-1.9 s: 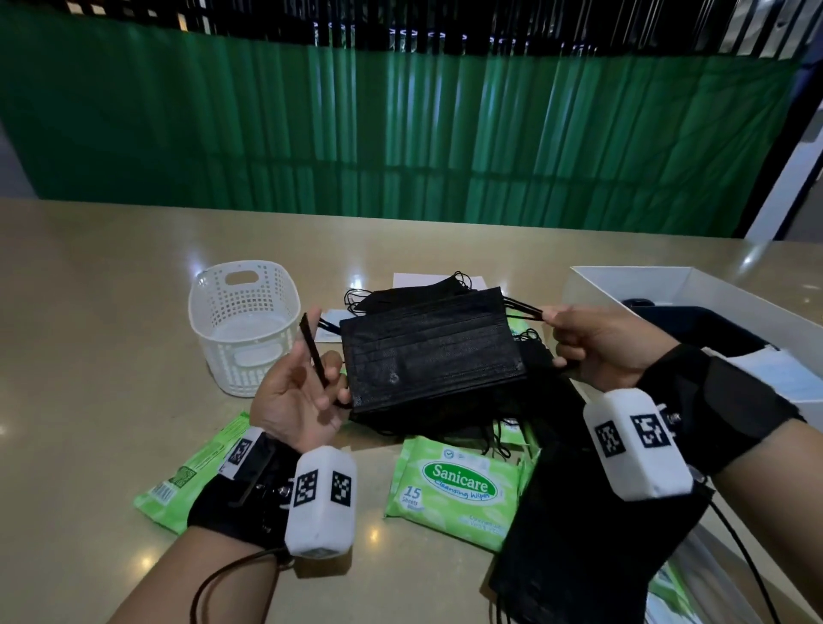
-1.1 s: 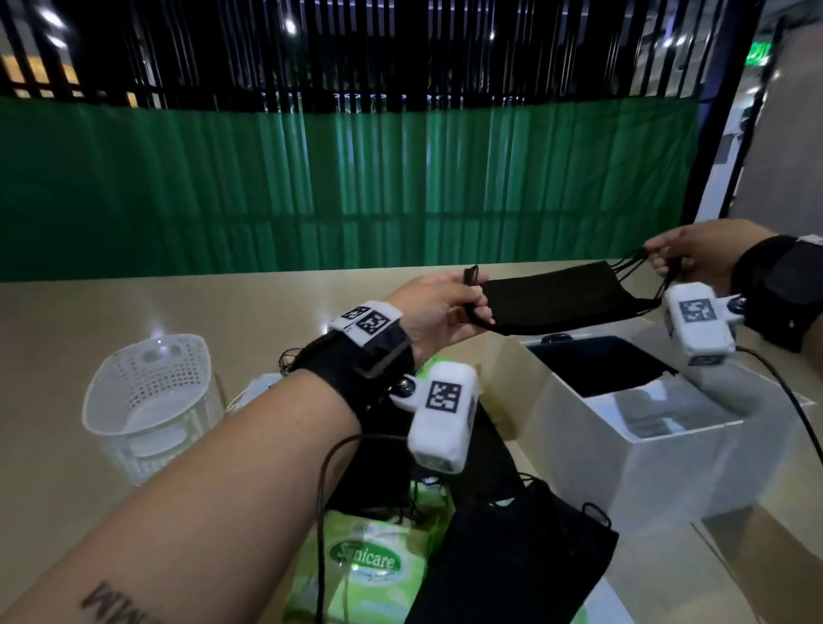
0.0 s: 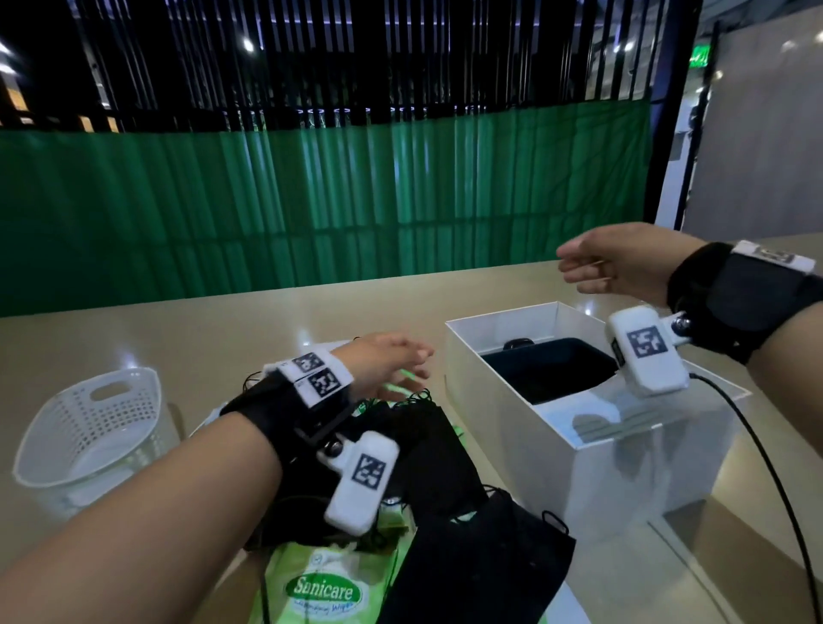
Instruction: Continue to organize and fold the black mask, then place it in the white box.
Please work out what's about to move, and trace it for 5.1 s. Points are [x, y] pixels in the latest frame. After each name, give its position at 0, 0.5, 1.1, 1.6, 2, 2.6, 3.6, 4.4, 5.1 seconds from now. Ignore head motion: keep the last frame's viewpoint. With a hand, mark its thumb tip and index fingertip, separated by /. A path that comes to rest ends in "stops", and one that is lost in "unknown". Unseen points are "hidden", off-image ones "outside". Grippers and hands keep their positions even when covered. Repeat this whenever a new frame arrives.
stack of black face masks: [476, 573] [476, 573] [455, 621] [417, 531] [429, 578] [391, 468] [259, 451] [301, 486] [275, 458]
left hand: [425, 356]/[434, 356] [403, 548]/[390, 561] [421, 563]/[395, 554] [351, 479]/[367, 459] [380, 534]/[382, 523] [356, 494]/[367, 438] [229, 456]/[239, 427] [285, 473]/[287, 444] [260, 436]/[264, 417]
right hand: [567, 250]/[558, 255] [508, 520]/[541, 559] [533, 587]/[555, 602] [468, 473]/[476, 494] [444, 565]/[445, 544] [403, 461]/[388, 433] [279, 471]/[282, 469] [309, 455]/[288, 453] [305, 462]/[315, 442]

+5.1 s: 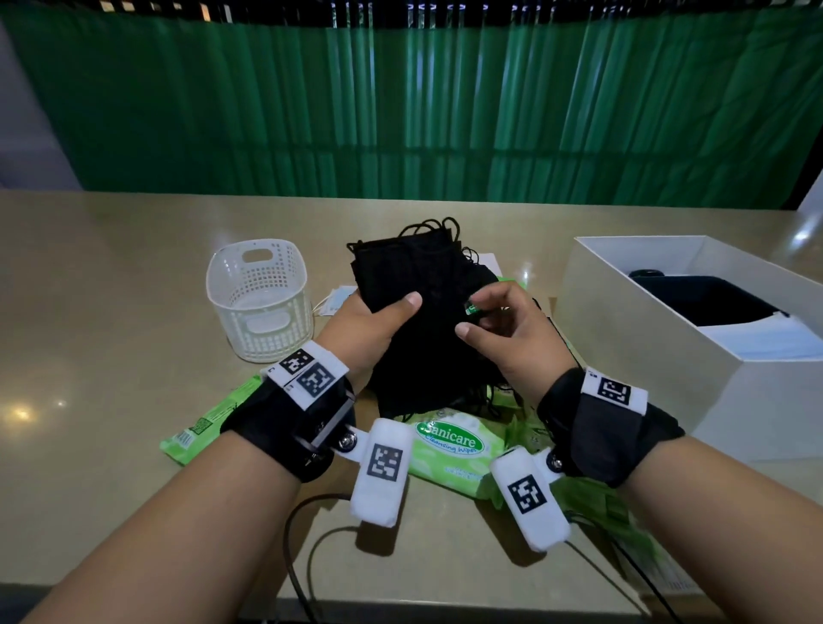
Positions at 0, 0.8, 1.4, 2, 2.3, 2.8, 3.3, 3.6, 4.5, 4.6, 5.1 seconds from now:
stack of black face masks: [418, 322] [430, 352] [442, 393] [397, 371] [396, 365] [410, 400] [429, 393] [428, 394] [426, 398] [415, 404] [413, 405]
small bunch of black face masks: [540, 340] [540, 340] [540, 340] [540, 340] [540, 340] [540, 340] [540, 340] [531, 351] [481, 275] [453, 312] [409, 382]
left hand: [421, 294]/[420, 281] [431, 298]/[436, 277] [353, 330]/[350, 333] [314, 307]/[326, 281] [280, 301]/[278, 264] [321, 334]/[336, 327] [360, 329]/[372, 327] [361, 347]/[372, 343] [357, 349]/[370, 347] [354, 345]/[372, 347] [364, 343]/[369, 334]
right hand: [455, 325]/[470, 307] [447, 313]/[460, 299] [465, 377]/[474, 385] [467, 383]/[493, 395] [467, 381]/[496, 398] [481, 368]/[500, 393] [534, 334]/[551, 346] [537, 344]/[575, 338] [502, 268]/[485, 255] [474, 302]/[462, 292] [427, 368]/[419, 372]

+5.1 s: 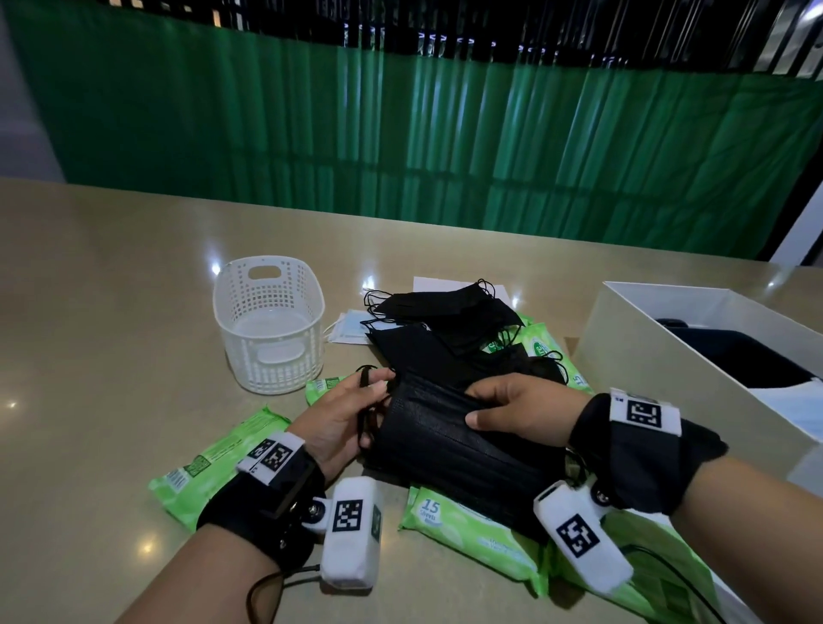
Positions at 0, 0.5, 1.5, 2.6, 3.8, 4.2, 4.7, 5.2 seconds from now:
stack of black face masks: [444, 461] [444, 465] [426, 438] [442, 456] hidden hidden hidden [444, 490]
small bunch of black face masks: [465, 450] [470, 455] [487, 494] [451, 468] [439, 473] [451, 463] [461, 458] [442, 493]
left hand: [392, 387]/[395, 375] [397, 411]/[394, 381] [393, 411]/[399, 374] [405, 403]/[389, 400] [392, 396]/[400, 385] [378, 394]/[376, 385] [378, 380]/[377, 392] [361, 372]/[358, 379]
right hand: [461, 420]/[452, 424] [467, 425]/[472, 427] [489, 468]/[469, 453] [456, 387]/[472, 381] [418, 414]/[436, 391] [457, 427]/[451, 424] [460, 406]/[477, 420] [482, 489]/[503, 480]

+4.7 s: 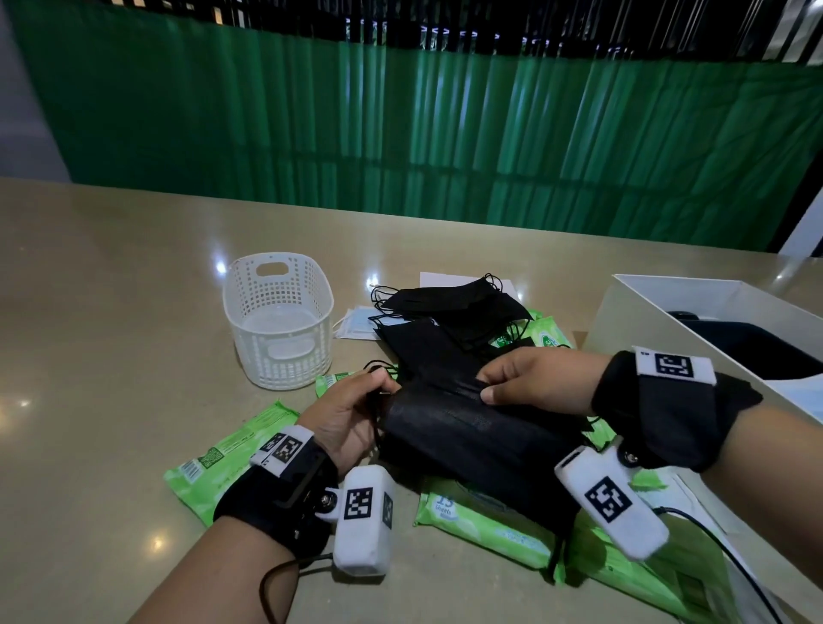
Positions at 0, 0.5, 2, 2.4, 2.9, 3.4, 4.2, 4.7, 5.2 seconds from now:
stack of black face masks: hidden [457, 483] [467, 428] [492, 355] [594, 265] [641, 193] [801, 283] [753, 343] hidden
small bunch of black face masks: [478, 450] [459, 487] [467, 428] [492, 355] [594, 265] [641, 193] [801, 283] [753, 343] hidden
left hand: [389, 375]/[389, 386] [372, 367]/[369, 374] [382, 351]/[407, 343] [408, 262]/[418, 239] [579, 101]/[627, 93] outside [731, 246]/[746, 260] [737, 300]/[725, 307] [628, 251]/[635, 256]
right hand: [472, 400]/[489, 414] [494, 483]/[516, 474] [570, 472]/[584, 463] [605, 370]/[608, 349] [574, 388]/[563, 369] [637, 297]/[614, 287] outside [807, 308]/[818, 304] outside/[816, 240]

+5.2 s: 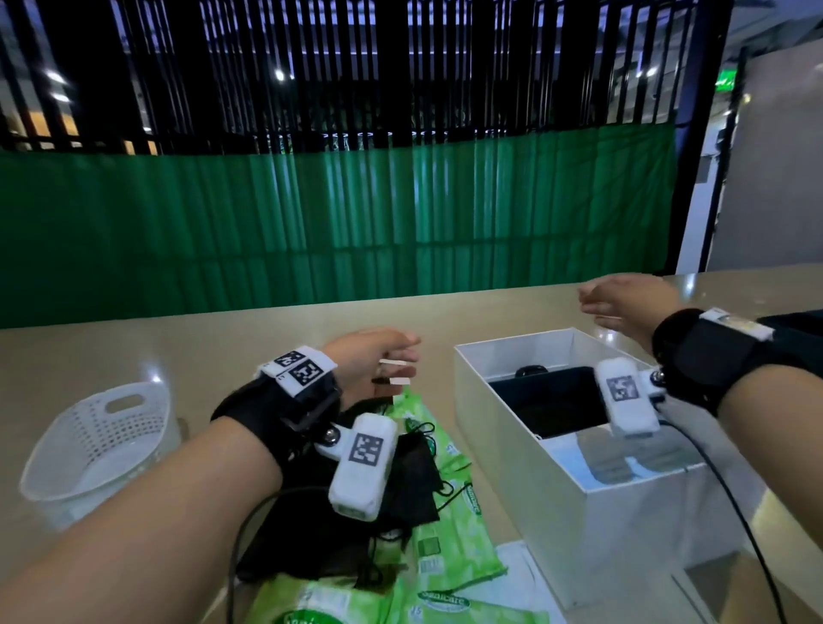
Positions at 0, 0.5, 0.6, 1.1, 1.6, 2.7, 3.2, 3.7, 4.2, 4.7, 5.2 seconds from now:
black pleated face masks: [284, 467] [284, 467] [284, 467] [284, 467] [290, 465] [267, 514] [257, 531] [254, 532] [274, 536] [249, 532] [301, 487]
loose black face masks: [380, 483] [380, 483] [380, 483] [380, 483] [375, 489] [359, 539] [369, 540] [362, 543] [364, 558] [364, 566] [351, 578]
overlapping black face masks: [231, 581] [231, 581] [231, 581] [231, 581] [231, 581] outside outside outside stops
left hand: [413, 339]/[422, 343] [225, 466]/[223, 472] [214, 493]/[205, 504] [259, 498]/[245, 522] [276, 490]/[265, 487] [225, 528]/[198, 540] [216, 560]/[216, 497] [237, 528]/[205, 523] [253, 539]/[224, 529] [226, 499]/[216, 484] [266, 479]/[278, 463]
right hand: [585, 297]/[575, 297] [397, 392]/[397, 400] [378, 438]/[392, 448] [400, 472]/[425, 486] [419, 490]/[436, 490] [408, 494]/[434, 493] [413, 494]/[428, 495] [413, 493]/[428, 496] [414, 498]/[427, 501] [428, 459]/[442, 477] [423, 461]/[436, 478]

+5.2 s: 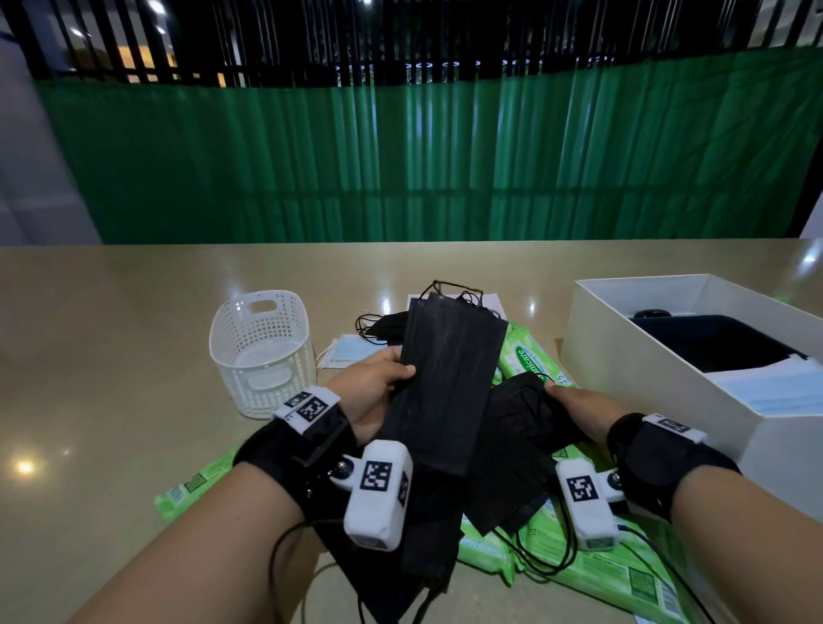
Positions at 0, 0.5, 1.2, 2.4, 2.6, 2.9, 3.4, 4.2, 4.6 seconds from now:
black pleated face masks: [444, 383] [454, 429] [443, 410] [440, 404] [436, 405] [414, 399] [410, 393] [392, 381] [403, 390]
left hand: [413, 373]/[426, 360] [432, 427]/[440, 396] [442, 393]/[455, 376] [395, 364]/[433, 370] [426, 384]/[441, 369] [398, 360]/[428, 365] [394, 362]/[418, 359] [381, 366]/[399, 365] [382, 372]/[405, 373]
right hand: [544, 382]/[549, 401] [537, 383]/[543, 406] [463, 395]/[469, 395] [446, 366]/[436, 354] [437, 365]/[431, 353] [406, 385]/[418, 366] [430, 375]/[432, 379] [519, 394]/[544, 396] [516, 400]/[542, 387]

